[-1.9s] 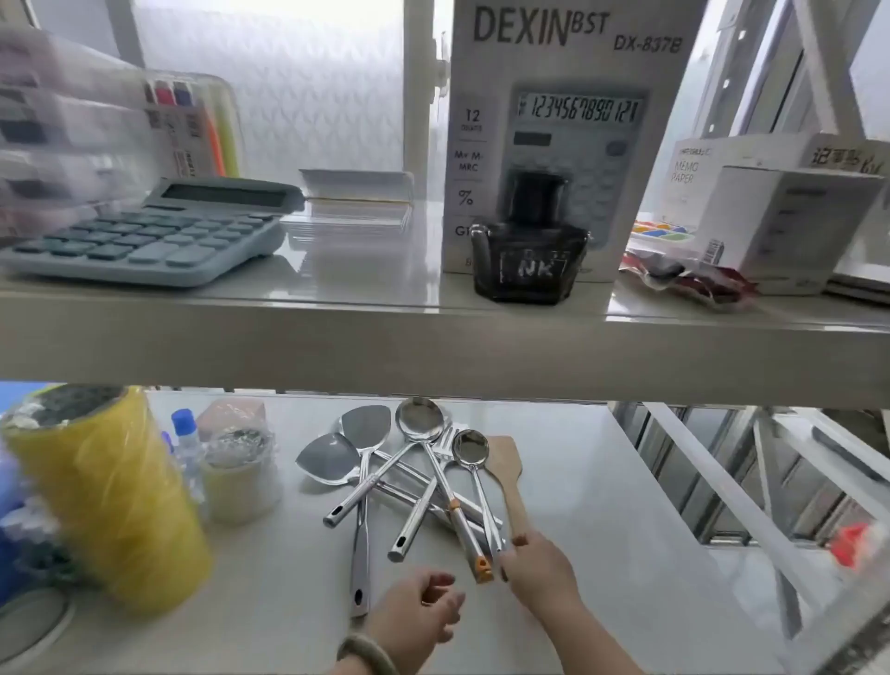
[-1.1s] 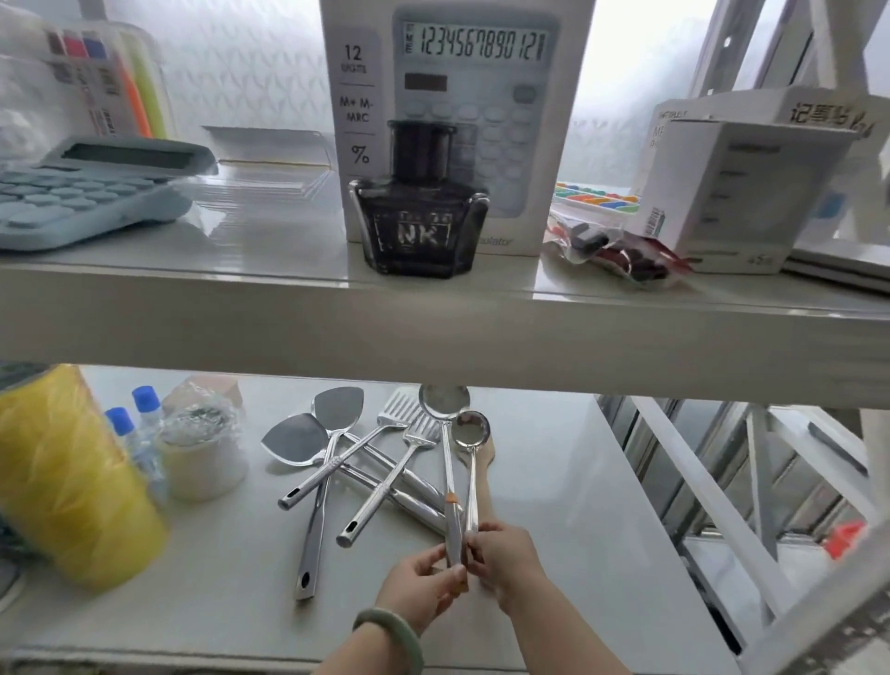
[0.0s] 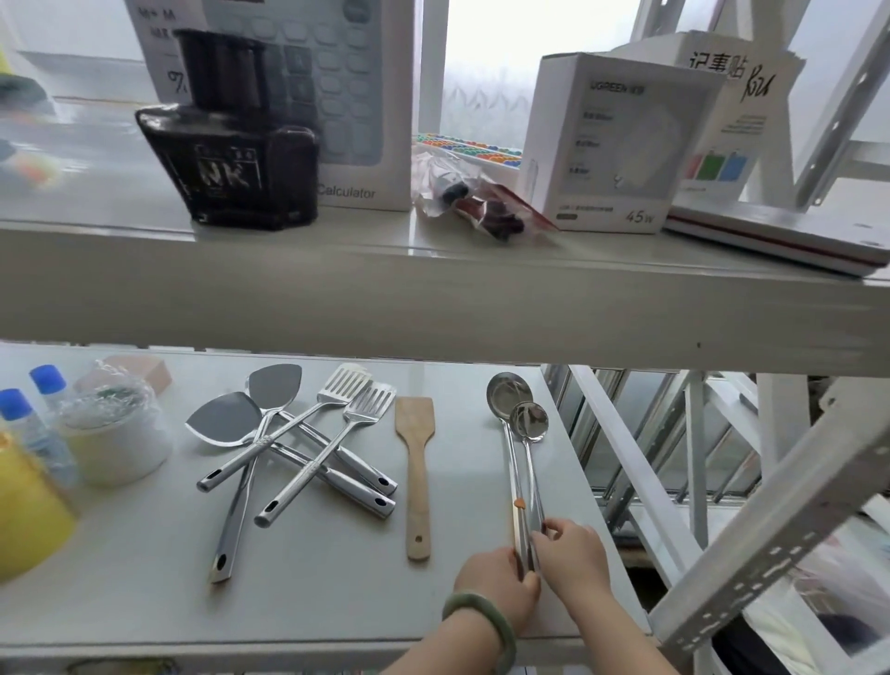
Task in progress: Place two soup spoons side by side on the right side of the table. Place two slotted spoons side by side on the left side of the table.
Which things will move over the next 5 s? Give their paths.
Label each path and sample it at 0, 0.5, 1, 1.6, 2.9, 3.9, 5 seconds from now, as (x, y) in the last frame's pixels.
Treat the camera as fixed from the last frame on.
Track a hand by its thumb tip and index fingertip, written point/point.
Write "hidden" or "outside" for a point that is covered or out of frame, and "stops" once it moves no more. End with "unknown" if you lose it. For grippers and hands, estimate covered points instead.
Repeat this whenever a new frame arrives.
slotted steel turner: (285, 429) (285, 429) (292, 423) (315, 433) (469, 473) stops
slotted steel turner: (324, 455) (324, 455) (324, 455) (353, 439) (478, 473) (481, 481) (481, 481)
solid steel spatula: (249, 468) (249, 468) (249, 468) (249, 468) (249, 468) (251, 462) (296, 454)
solid steel spatula: (291, 455) (291, 455) (291, 455) (291, 455) (291, 455) (272, 486) (298, 475)
solid steel spatula: (318, 438) (318, 438) (318, 438) (318, 438) (318, 438) (286, 459) (319, 466)
left hand: (535, 570)/(524, 564) (505, 564)/(496, 528) (257, 443)/(259, 429) (291, 456)/(281, 468) (441, 522)/(448, 511) (242, 521)/(238, 508) (303, 509)/(294, 503)
right hand: (535, 533)/(534, 530) (522, 508)/(535, 507) (325, 487)/(348, 468) (332, 474)/(334, 469) (468, 507)/(478, 483) (297, 518)/(315, 503) (309, 516)/(306, 511)

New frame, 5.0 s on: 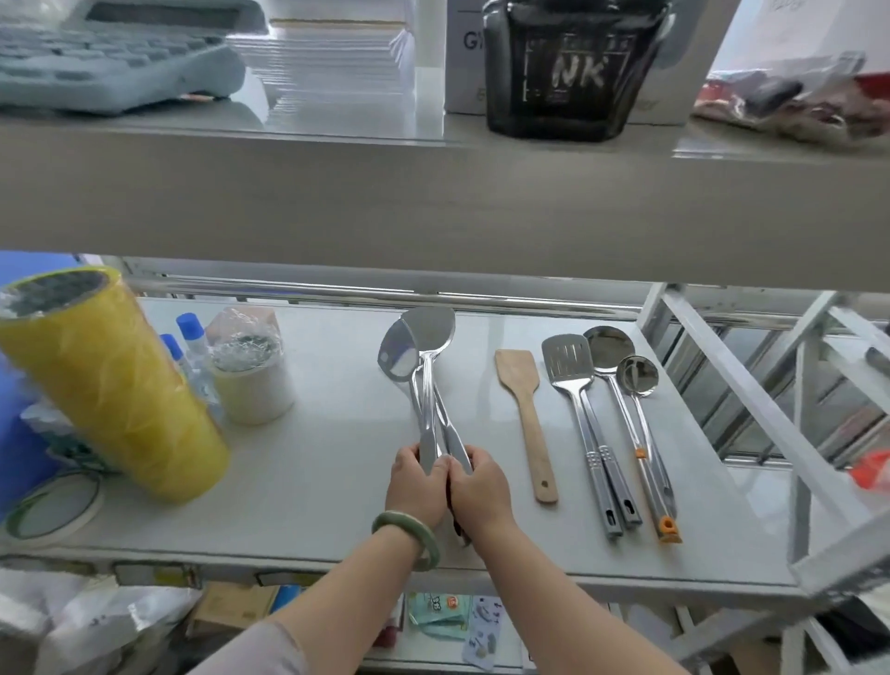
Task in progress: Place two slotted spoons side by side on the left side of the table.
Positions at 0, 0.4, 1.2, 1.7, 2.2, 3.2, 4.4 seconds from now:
solid steel spatula: (427, 401) (515, 395) (490, 385) (510, 391) (562, 415) (575, 423) (519, 414)
solid steel spatula: (423, 422) (502, 410) (479, 407) (500, 413) (533, 419) (535, 422) (474, 407)
solid steel spatula: (442, 413) (524, 410) (500, 406) (515, 414) (538, 417) (540, 420) (356, 413)
wooden spatula: (530, 422) (530, 422) (540, 418) (624, 396) (695, 450) (671, 451) (671, 451)
left hand: (445, 452)/(430, 446) (520, 444)/(510, 437) (518, 446)/(478, 414) (544, 458)/(505, 421) (582, 472)/(528, 431) (557, 472)/(536, 444) (476, 455)/(481, 442)
right hand: (450, 459)/(443, 454) (519, 449)/(519, 442) (557, 464)/(562, 445) (618, 443)/(629, 454) (700, 492)/(719, 510) (566, 456)/(573, 432) (497, 455)/(501, 436)

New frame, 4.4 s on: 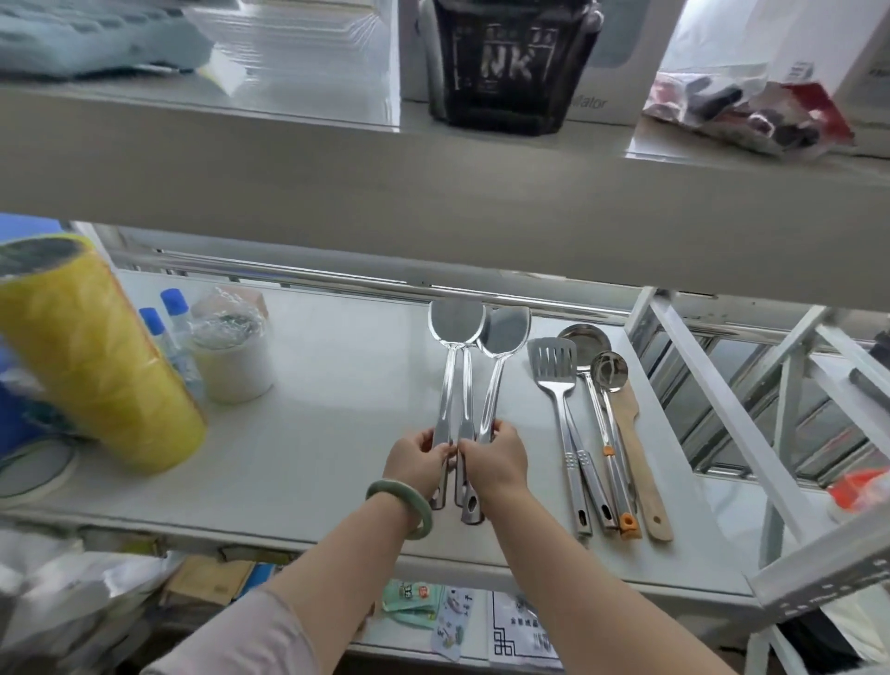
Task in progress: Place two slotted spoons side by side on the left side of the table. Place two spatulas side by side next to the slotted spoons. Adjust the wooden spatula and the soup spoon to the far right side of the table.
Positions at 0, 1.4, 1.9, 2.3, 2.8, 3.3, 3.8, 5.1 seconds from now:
large steel ladle with orange trim: (602, 427) (602, 427) (602, 427) (602, 427) (602, 427) (602, 427) (602, 427) (538, 422)
small steel ladle: (617, 429) (617, 429) (617, 429) (617, 429) (617, 429) (617, 429) (622, 433) (580, 435)
slotted steel turner: (566, 433) (566, 433) (563, 426) (555, 433) (452, 415) (422, 402) stops
slotted steel turner: (578, 437) (578, 437) (571, 435) (566, 434) (503, 419) (472, 408) stops
solid steel spatula: (489, 408) (369, 402) stops
solid steel spatula: (446, 398) (289, 394) (279, 394) stops
left hand: (443, 445)/(450, 434) (287, 424)/(270, 398) (487, 454)/(479, 424) (568, 497)/(547, 509) (465, 477)/(444, 469) (428, 457)/(406, 456) (553, 466)/(539, 436) (560, 486)/(531, 457)
right hand: (464, 447)/(469, 429) (361, 417)/(386, 406) (587, 454)/(578, 426) (570, 480)/(568, 483) (496, 465)/(502, 466) (459, 444)/(472, 447) (643, 460)/(631, 440) (624, 481)/(624, 458)

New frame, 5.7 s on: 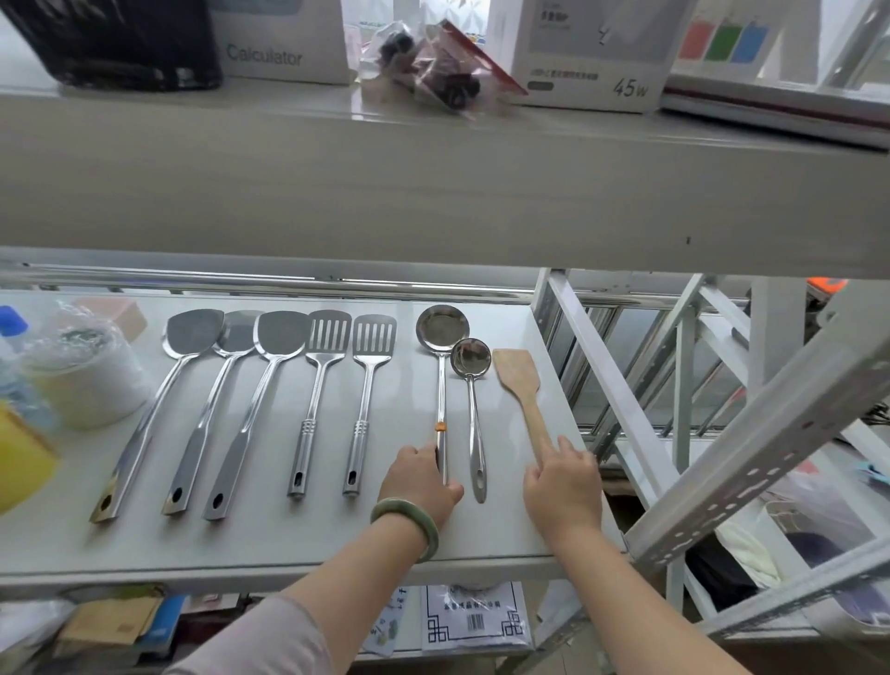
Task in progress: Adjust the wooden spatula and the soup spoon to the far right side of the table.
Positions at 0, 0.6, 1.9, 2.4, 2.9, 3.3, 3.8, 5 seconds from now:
large steel ladle with orange trim: (441, 408) (440, 405) (440, 405) (440, 405) (440, 405) (440, 405) (440, 405) (459, 407)
small steel ladle: (474, 418) (474, 418) (474, 418) (474, 418) (474, 418) (474, 418) (474, 418) (501, 416)
slotted steel turner: (313, 402) (313, 402) (313, 402) (313, 402) (313, 402) (313, 402) (339, 402) (357, 396)
slotted steel turner: (364, 404) (364, 404) (364, 404) (364, 404) (364, 404) (364, 401) (397, 399) (414, 396)
solid steel spatula: (252, 412) (252, 412) (269, 403) (303, 401) (298, 402) (285, 403) stops
left hand: (455, 475)/(437, 452) (242, 437)/(240, 407) (213, 456)/(201, 423) (207, 466)/(199, 422) (197, 469)/(196, 422) (269, 448)/(267, 416) (342, 468)/(324, 462) (481, 467)/(456, 459)
right hand: (534, 473)/(540, 452) (349, 439)/(353, 397) (243, 443)/(258, 406) (273, 436)/(288, 401) (263, 443)/(277, 404) (336, 426)/(359, 410) (387, 442)/(400, 448) (506, 447)/(506, 453)

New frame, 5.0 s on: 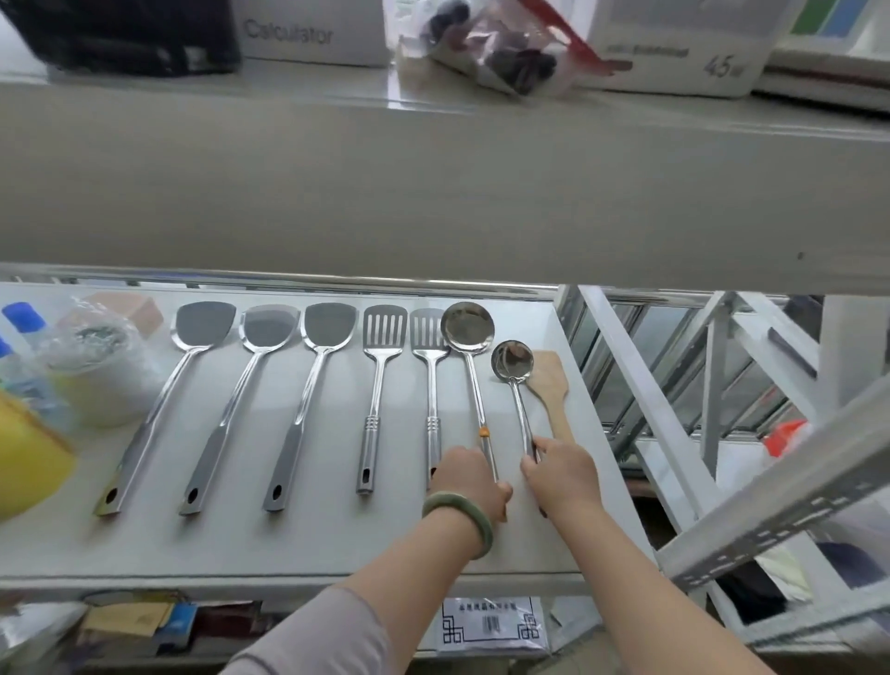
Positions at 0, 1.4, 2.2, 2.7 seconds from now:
left hand: (505, 477)/(478, 467) (520, 483)/(494, 455) (443, 470)/(434, 438) (405, 483)/(395, 448)
right hand: (530, 455)/(530, 461) (539, 464)/(541, 458) (480, 459)/(492, 424) (539, 460)/(558, 440)

